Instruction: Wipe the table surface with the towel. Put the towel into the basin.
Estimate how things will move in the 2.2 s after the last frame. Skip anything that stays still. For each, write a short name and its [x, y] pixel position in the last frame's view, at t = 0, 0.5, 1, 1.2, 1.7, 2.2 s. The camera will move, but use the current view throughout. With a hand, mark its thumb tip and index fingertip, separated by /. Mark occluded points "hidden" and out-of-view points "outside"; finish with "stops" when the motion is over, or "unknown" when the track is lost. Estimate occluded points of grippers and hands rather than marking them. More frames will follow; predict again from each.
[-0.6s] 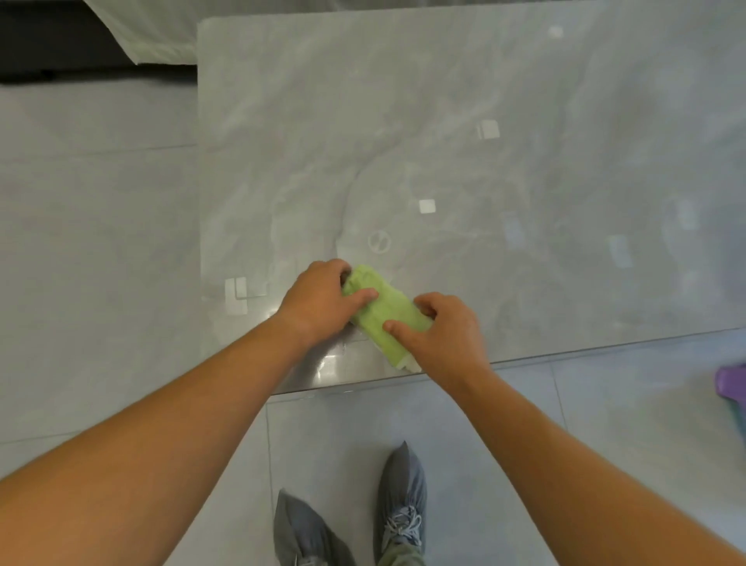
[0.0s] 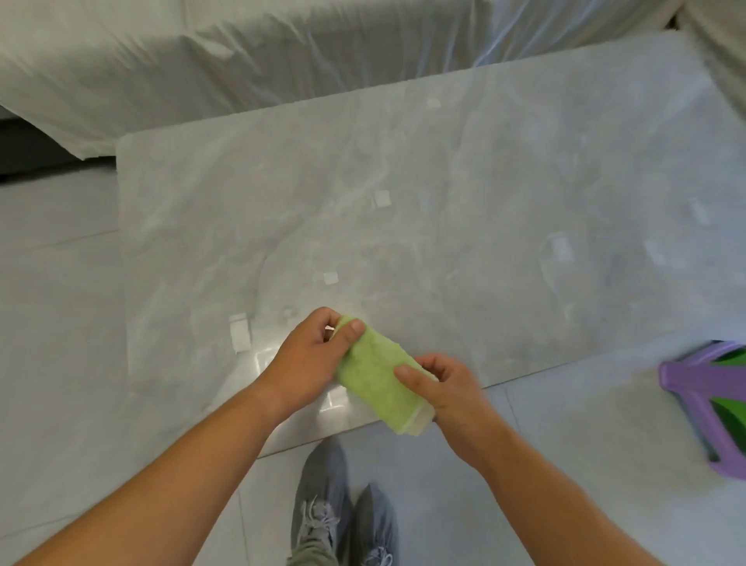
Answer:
folded light green towel: [382, 377] [629, 334] outside outside outside outside
left hand: [359, 321]/[347, 341] [610, 275]/[588, 289] outside outside outside outside
right hand: [395, 373]/[403, 374] [661, 339]/[641, 334] outside outside outside outside

